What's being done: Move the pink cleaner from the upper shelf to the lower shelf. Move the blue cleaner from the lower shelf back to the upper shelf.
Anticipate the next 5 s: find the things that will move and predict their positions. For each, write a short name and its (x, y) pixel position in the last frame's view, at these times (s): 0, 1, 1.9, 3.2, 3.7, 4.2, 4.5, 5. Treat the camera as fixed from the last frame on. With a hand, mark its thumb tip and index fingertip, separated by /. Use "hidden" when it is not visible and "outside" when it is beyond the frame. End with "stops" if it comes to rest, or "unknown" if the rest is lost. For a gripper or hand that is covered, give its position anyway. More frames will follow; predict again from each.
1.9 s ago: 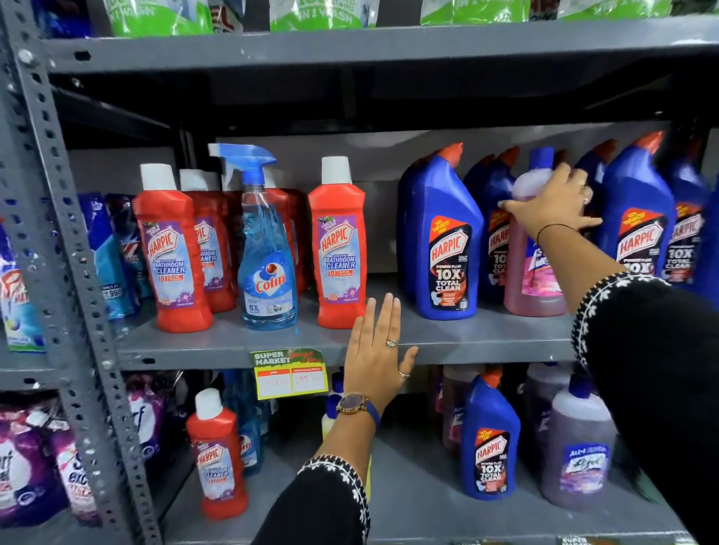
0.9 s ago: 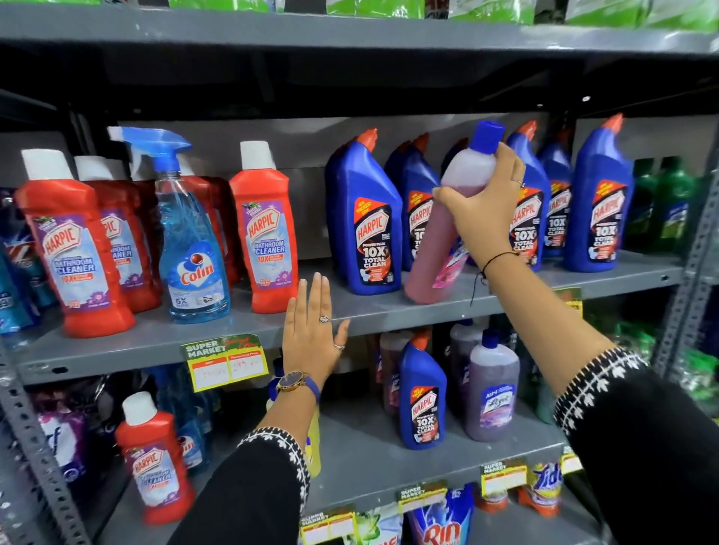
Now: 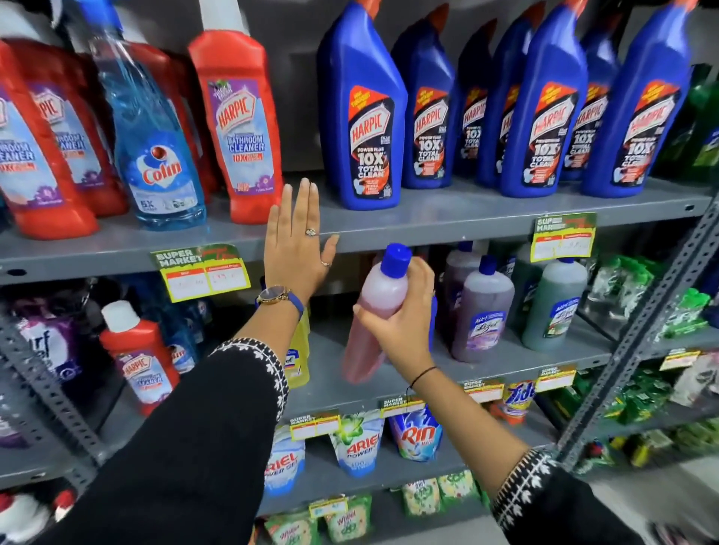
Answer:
pink Lizol cleaner bottle: (376, 317) (350, 332) stops
blue Harpic toilet cleaner bottle: (428, 320) (428, 320) (405, 307) (422, 232) (453, 97) (445, 105) (451, 101) (461, 102)
right hand: (356, 306)/(395, 258) (329, 324)/(351, 288) (376, 289)/(422, 274) (400, 189)/(432, 166) (421, 40)/(469, 23) (414, 64)/(473, 14) (404, 165)/(498, 110) (418, 148)/(498, 101)

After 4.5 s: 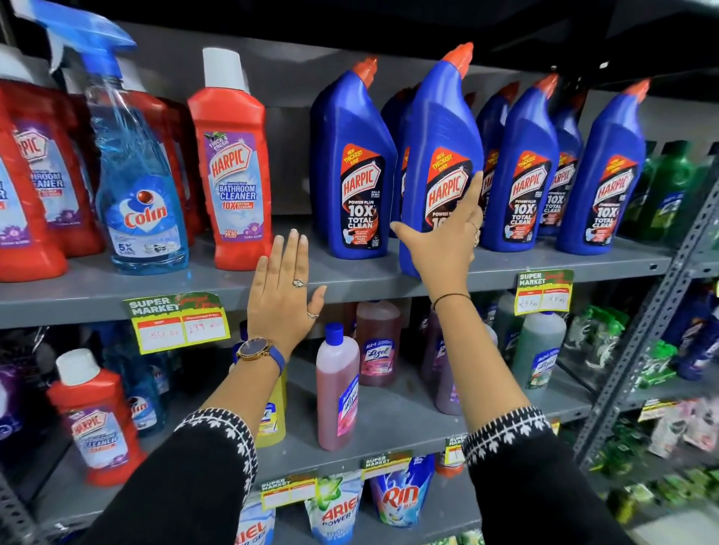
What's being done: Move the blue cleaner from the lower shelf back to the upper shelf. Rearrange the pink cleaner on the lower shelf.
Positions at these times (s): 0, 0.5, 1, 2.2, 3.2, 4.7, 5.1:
pink Lizol cleaner bottle: (337, 389) (337, 389) (337, 389) (336, 387) (392, 368) stops
left hand: (316, 276)/(295, 233) (315, 274)/(295, 233) (315, 275)/(294, 232) (315, 274)/(295, 234) (314, 274)/(294, 234) outside outside
right hand: (393, 220)/(481, 175) (405, 203)/(479, 165) (404, 210)/(474, 166) (315, 388)/(352, 337) (367, 357)/(415, 333) (145, 475)/(190, 383) outside

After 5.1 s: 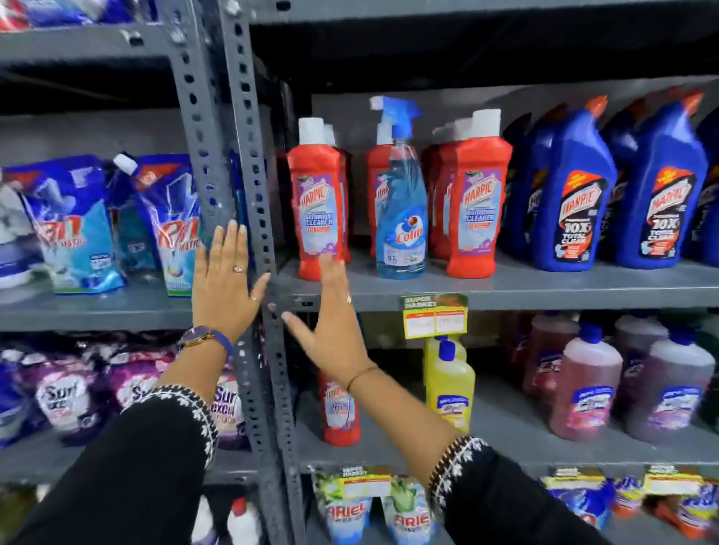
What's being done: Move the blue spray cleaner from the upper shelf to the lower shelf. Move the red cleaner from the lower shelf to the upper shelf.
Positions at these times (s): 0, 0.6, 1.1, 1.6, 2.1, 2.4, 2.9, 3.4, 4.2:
blue Colin spray bottle: (401, 197) (399, 188) (383, 194) (391, 191) (314, 257) (316, 352) (356, 389) (371, 377) (340, 375)
red Harpic bathroom cleaner bottle: (340, 405) (340, 405) (340, 405) (340, 405) (340, 405) (340, 405) (340, 405) (340, 405) (339, 388)
right hand: (285, 310)/(325, 255) (367, 223)/(432, 203) (357, 232)/(415, 207) (357, 227)/(406, 203) (293, 310)/(331, 273) (301, 397)/(343, 356) (345, 422)/(382, 391) (366, 404)/(402, 385) (323, 408)/(354, 395)

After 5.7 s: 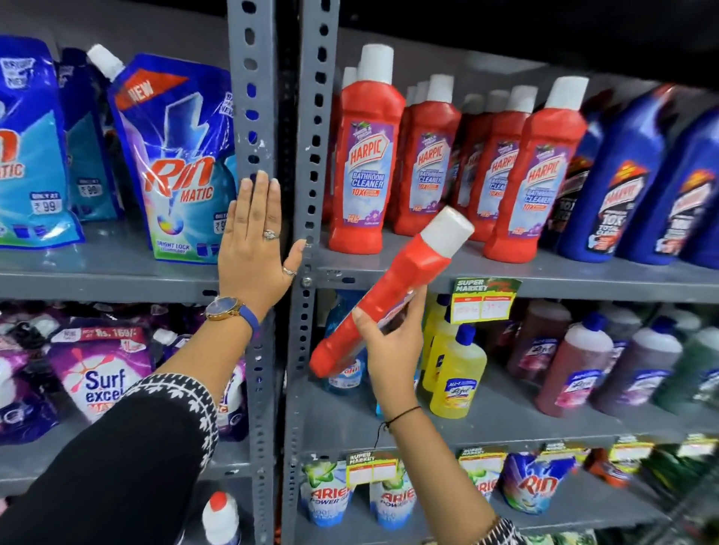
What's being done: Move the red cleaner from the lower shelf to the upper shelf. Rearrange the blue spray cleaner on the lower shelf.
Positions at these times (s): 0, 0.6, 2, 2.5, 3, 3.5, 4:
blue Colin spray bottle: (403, 362) (403, 362) (403, 362) (403, 362) (400, 367) (367, 365) (346, 369)
red Harpic bathroom cleaner bottle: (390, 294) (458, 140) (447, 161) stops
right hand: (352, 313)/(408, 271) (416, 156)/(505, 130) (409, 214)/(471, 196) (379, 281)/(414, 251) (386, 372)/(422, 345) (352, 368)/(385, 366) (331, 375)/(366, 371)

